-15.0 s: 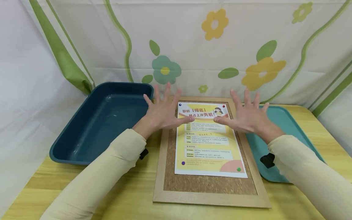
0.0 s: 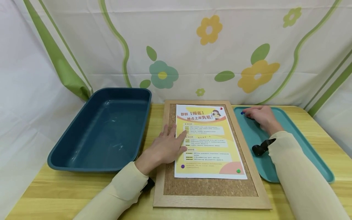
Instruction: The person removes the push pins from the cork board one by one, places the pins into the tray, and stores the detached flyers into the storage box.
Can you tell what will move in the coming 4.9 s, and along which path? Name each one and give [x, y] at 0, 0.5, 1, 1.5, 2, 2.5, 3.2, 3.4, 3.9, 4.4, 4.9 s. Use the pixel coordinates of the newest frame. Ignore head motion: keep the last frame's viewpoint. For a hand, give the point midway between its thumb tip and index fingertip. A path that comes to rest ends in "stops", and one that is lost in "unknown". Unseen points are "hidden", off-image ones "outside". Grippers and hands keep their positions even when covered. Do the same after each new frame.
right hand: [245, 111] [246, 110] [246, 111] [241, 107] [233, 105] [226, 105] [224, 107] stops

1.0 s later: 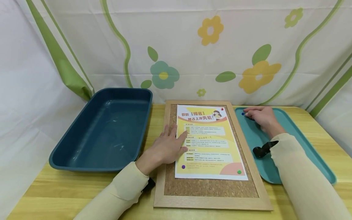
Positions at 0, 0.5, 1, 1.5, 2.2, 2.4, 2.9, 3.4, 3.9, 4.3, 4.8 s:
right hand: [247, 112] [242, 108] [234, 105] [227, 105] [224, 107] stops

